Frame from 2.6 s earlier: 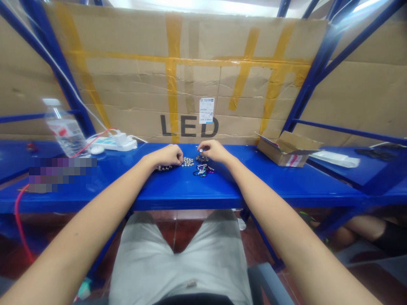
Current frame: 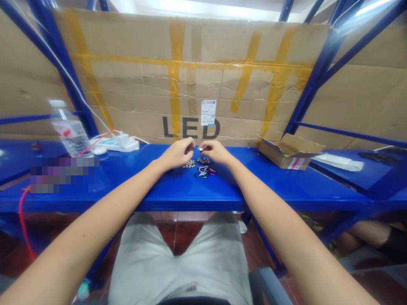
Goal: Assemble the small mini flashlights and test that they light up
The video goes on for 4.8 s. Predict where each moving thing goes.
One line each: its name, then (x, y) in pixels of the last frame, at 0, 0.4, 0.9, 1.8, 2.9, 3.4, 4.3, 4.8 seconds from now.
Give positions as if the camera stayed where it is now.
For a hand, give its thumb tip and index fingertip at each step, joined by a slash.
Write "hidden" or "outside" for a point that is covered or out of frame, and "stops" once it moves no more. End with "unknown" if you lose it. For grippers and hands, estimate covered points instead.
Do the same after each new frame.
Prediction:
purple mini flashlight: (200, 149) (200, 149) (200, 149) (200, 149) (193, 148) (187, 141) (193, 149) (193, 151)
small flashlight end cap: hidden hidden hidden hidden hidden (209, 155) (198, 147) (197, 150)
left hand: (190, 154)/(194, 152) (182, 168)/(184, 168) (180, 169)/(183, 168) (184, 160)/(185, 159) (194, 147)/(193, 147) (189, 142)/(189, 142) (196, 153)/(195, 151) (192, 148)/(190, 157)
right hand: (202, 154)/(199, 152) (202, 154)/(199, 152) (201, 155)/(199, 152) (201, 155)/(198, 152) (195, 154)/(192, 152) (212, 159)/(206, 157) (198, 148)/(197, 148) (199, 151)/(197, 152)

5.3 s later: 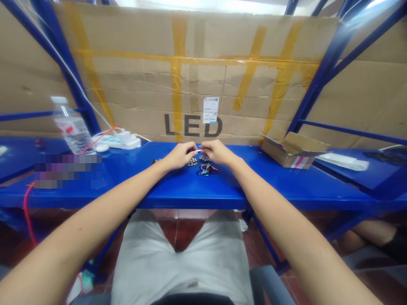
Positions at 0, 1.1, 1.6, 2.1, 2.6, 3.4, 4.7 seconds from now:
purple mini flashlight: (197, 151) (198, 148) (198, 147) (198, 150) (199, 150) (188, 143) (190, 147)
small flashlight end cap: (202, 150) (202, 149) (202, 147) (202, 150) (202, 150) (191, 143) (193, 146)
left hand: (197, 152)/(196, 154) (199, 153)/(199, 153) (199, 150)/(200, 150) (198, 152)/(199, 153) (199, 153)/(199, 155) (189, 145)/(191, 145) (191, 150)/(193, 148)
right hand: (205, 151)/(204, 156) (202, 151)/(207, 154) (202, 148)/(206, 152) (201, 152)/(206, 154) (205, 155)/(208, 152) (205, 160)/(211, 161) (215, 169)/(211, 167)

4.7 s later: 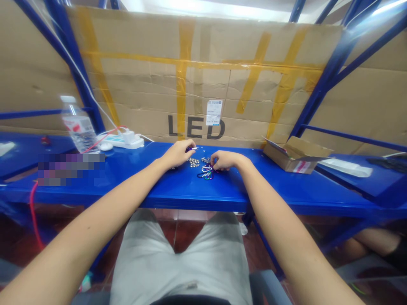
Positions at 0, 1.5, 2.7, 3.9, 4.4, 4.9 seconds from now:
small carabiner keychain clip: (211, 164) (207, 155) (203, 154) (206, 150) hidden hidden
right hand: (216, 170)/(213, 169) (206, 152)/(207, 152) (199, 155)/(201, 158) (204, 148)/(207, 151) (201, 147)/(206, 149) (202, 148)/(203, 151)

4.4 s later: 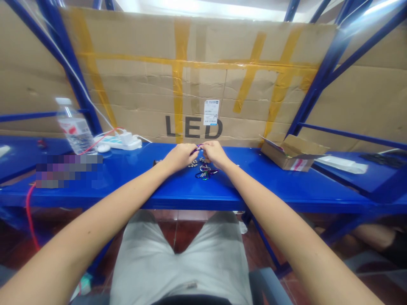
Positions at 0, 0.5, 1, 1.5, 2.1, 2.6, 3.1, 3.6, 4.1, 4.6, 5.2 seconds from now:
left hand: (197, 152)/(197, 153) (193, 148)/(196, 148) (195, 151)/(194, 149) (197, 147)/(200, 143) (188, 131)/(200, 135) (183, 126)/(201, 135) (184, 127)/(200, 137) (180, 127)/(199, 138) stops
right hand: (199, 147)/(204, 149) (200, 148)/(201, 151) (197, 150)/(196, 153) (197, 150)/(200, 152) (193, 155)/(198, 154) stops

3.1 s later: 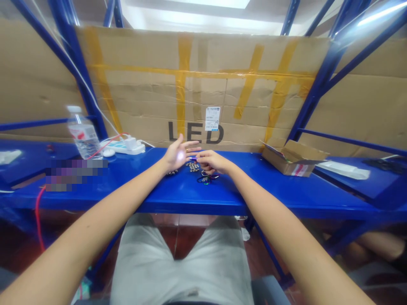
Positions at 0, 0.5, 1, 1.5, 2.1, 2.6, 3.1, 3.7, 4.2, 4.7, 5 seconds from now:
small carabiner keychain clip: hidden hidden hidden hidden hidden hidden hidden (191, 153) (191, 154) (183, 158) (184, 157)
left hand: (187, 133)/(202, 143) (182, 133)/(200, 143) (181, 132)/(200, 143) (181, 132)/(200, 142) (181, 132)/(200, 143) (180, 132)/(200, 143) (182, 132)/(200, 143) (197, 154)/(197, 154) (190, 155)/(191, 155) (183, 158)/(184, 157) (184, 156)/(184, 155)
right hand: (195, 162)/(202, 161) (195, 162)/(201, 161) (194, 162)/(200, 161) (195, 162)/(200, 161) (196, 161)/(201, 161) (197, 161)/(201, 161) (197, 160)/(200, 160) (203, 157)/(201, 152) (208, 156)/(206, 156) (213, 157)/(210, 157) (213, 158)/(210, 159)

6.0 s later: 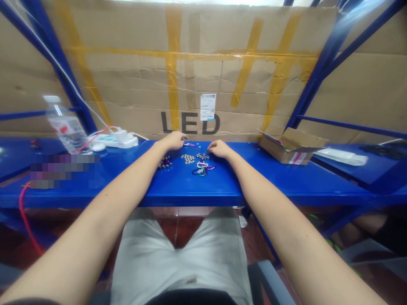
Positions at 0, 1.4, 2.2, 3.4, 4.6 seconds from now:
left hand: (182, 144)/(188, 140) (181, 154)/(183, 155) (178, 159)/(179, 159) (197, 145)/(199, 145) (199, 145)/(199, 145)
right hand: (210, 151)/(206, 151) (200, 144)/(198, 142) (198, 148)/(198, 146) stops

